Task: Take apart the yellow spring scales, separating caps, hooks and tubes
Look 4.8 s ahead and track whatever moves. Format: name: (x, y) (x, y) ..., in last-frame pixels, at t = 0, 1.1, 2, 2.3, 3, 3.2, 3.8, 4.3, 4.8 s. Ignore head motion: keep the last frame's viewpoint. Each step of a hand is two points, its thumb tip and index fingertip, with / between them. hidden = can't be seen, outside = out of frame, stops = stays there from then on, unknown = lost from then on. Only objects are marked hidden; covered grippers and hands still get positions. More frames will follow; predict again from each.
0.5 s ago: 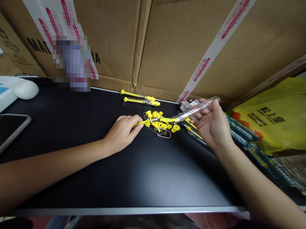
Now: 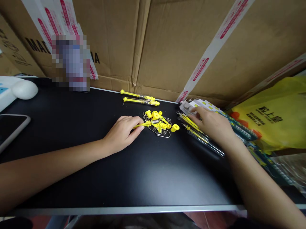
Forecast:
clear plastic tube: (209, 144) (198, 153) (210, 147) stops
yellow scale rod: (139, 126) (140, 127) (142, 129) (145, 135) (144, 136) (144, 143) (143, 142) hidden hidden
yellow adjusting screw with wire loop: (164, 121) (164, 124) (166, 126) (164, 136) (159, 139) (157, 145) (156, 141) stops
small metal spring: (155, 122) (156, 124) (158, 127) (160, 134) (154, 137) (150, 143) (148, 141) (149, 141) hidden
left hand: (143, 127)/(142, 130) (144, 129)/(143, 130) (145, 131)/(144, 132) (147, 137)/(145, 137) (147, 140)/(148, 134) (151, 149)/(152, 138) (148, 144)/(148, 142) stops
right hand: (190, 117)/(192, 113) (178, 121)/(180, 123) (173, 135)/(173, 136) (160, 142)/(158, 133) (158, 143)/(154, 142) (156, 147)/(150, 147) (157, 143)/(155, 143) (159, 144)/(157, 145) (156, 145)/(158, 150)

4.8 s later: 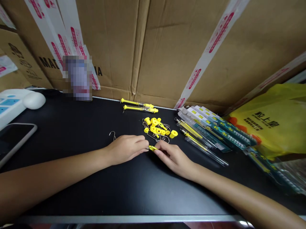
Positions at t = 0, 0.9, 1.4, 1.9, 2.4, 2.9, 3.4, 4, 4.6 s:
yellow scale rod: hidden hidden hidden hidden hidden hidden (144, 145) (149, 134) (143, 130)
yellow adjusting screw with wire loop: (153, 148) (153, 150) (155, 149) (159, 148) (162, 138) (153, 135) stops
small metal spring: hidden hidden hidden hidden (146, 147) (147, 148) (151, 146) (165, 145) hidden
left hand: (147, 149)/(145, 149) (148, 150)/(144, 150) (147, 150)/(144, 151) (147, 151)/(144, 150) (147, 149)/(145, 149) (147, 149)/(146, 149) (143, 148)/(150, 141) (147, 153)/(151, 150) (141, 132)/(138, 143)
right hand: (155, 152)/(157, 156) (156, 149)/(157, 157) (157, 147)/(159, 158) (160, 145)/(165, 155) (161, 140)/(162, 142) (155, 138)/(157, 137) (150, 154)/(149, 146) (162, 148)/(161, 147) (153, 164)/(150, 150)

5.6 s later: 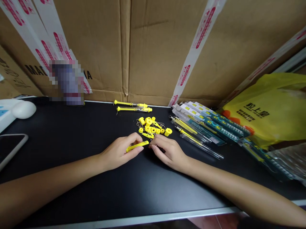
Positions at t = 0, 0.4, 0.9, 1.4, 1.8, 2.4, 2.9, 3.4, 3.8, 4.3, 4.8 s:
yellow scale rod: (137, 146) (142, 150) (144, 148) (143, 151) (147, 155) (144, 152) (141, 151) (141, 150) (141, 150) (141, 149) (145, 146)
left hand: (142, 149)/(141, 147) (144, 153)/(143, 153) (142, 150)/(142, 150) (143, 153)/(143, 150) (144, 156)/(142, 155) (142, 152)/(140, 155) (142, 153)/(149, 141) (142, 153)/(145, 146) (142, 152)/(145, 146) (142, 150)/(146, 144) (141, 148)/(146, 142)
right hand: (153, 147)/(151, 150) (153, 146)/(154, 150) (151, 151)/(153, 153) (152, 144)/(156, 150) (152, 143)/(154, 150) (151, 149)/(143, 145) (147, 158)/(140, 138) (147, 158)/(144, 138) (148, 156)/(154, 157) (147, 153)/(153, 158) (147, 151)/(152, 160)

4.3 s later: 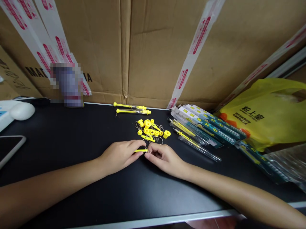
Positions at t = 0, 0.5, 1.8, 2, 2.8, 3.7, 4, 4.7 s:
yellow scale rod: (140, 151) (144, 148) (144, 151) (144, 150) (145, 150) (145, 153) stops
left hand: (141, 152)/(145, 146) (140, 150)/(145, 144) (142, 151)/(135, 154) (142, 152)/(136, 154) (141, 152)/(137, 154) (142, 155)/(137, 156) stops
right hand: (146, 155)/(152, 160) (146, 153)/(151, 162) (146, 157)/(153, 168) (146, 156)/(154, 167) (147, 156)/(156, 167) (147, 154)/(147, 164) (145, 158)/(149, 167) (146, 159)/(156, 169)

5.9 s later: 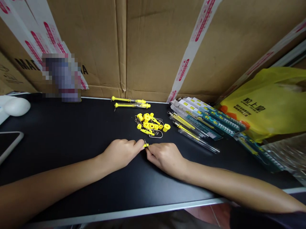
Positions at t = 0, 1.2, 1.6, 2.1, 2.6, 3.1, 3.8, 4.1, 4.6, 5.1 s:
yellow scale rod: (145, 146) (146, 145) (146, 144) (144, 145) (143, 143) (143, 143) (144, 144) (144, 144) (141, 137) (143, 140)
metal wire hook: (145, 142) (148, 141) (147, 140) (147, 141) (145, 140) (148, 143) (147, 140) (146, 141) (150, 145) (158, 123)
left hand: (139, 147)/(137, 148) (141, 147)/(136, 149) (144, 148)/(138, 148) (142, 147)/(135, 148) (141, 145)/(136, 144) (142, 144)/(144, 133) (143, 146)/(135, 148) (142, 145)/(135, 148) (138, 140)/(132, 143) (137, 143)/(139, 143)
right hand: (148, 151)/(154, 159) (146, 150)/(151, 161) (146, 147)/(150, 159) (147, 150)/(152, 158) (148, 149)/(153, 156) (144, 148)/(151, 155) (146, 146)/(154, 158) (147, 147)/(155, 158) (149, 151)/(157, 159) (159, 126)/(161, 127)

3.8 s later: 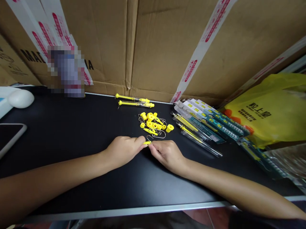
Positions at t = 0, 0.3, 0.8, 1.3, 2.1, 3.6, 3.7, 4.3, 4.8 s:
yellow scale rod: (147, 143) (147, 143) (143, 136) (146, 139) (149, 148) (150, 146) (152, 145) (148, 129) (148, 129)
metal wire hook: (150, 139) (149, 140) (153, 144) (161, 122) hidden hidden hidden hidden hidden
yellow end cap: hidden hidden hidden hidden hidden (149, 146) (150, 145) (164, 129) (164, 127)
left hand: (146, 144)/(138, 146) (145, 144)/(138, 147) (141, 139)/(135, 141) (140, 141)/(142, 141) (144, 147)/(143, 146) (144, 146)/(145, 143) (144, 144)/(144, 144) (137, 130)/(139, 132) (138, 131)/(139, 132)
right hand: (149, 146)/(156, 157) (150, 146)/(157, 157) (152, 150)/(160, 159) (163, 126)/(165, 127) (147, 155)/(149, 150) (148, 151)/(149, 145) (150, 150)/(151, 144) (162, 132)/(166, 129) (158, 129)/(162, 125)

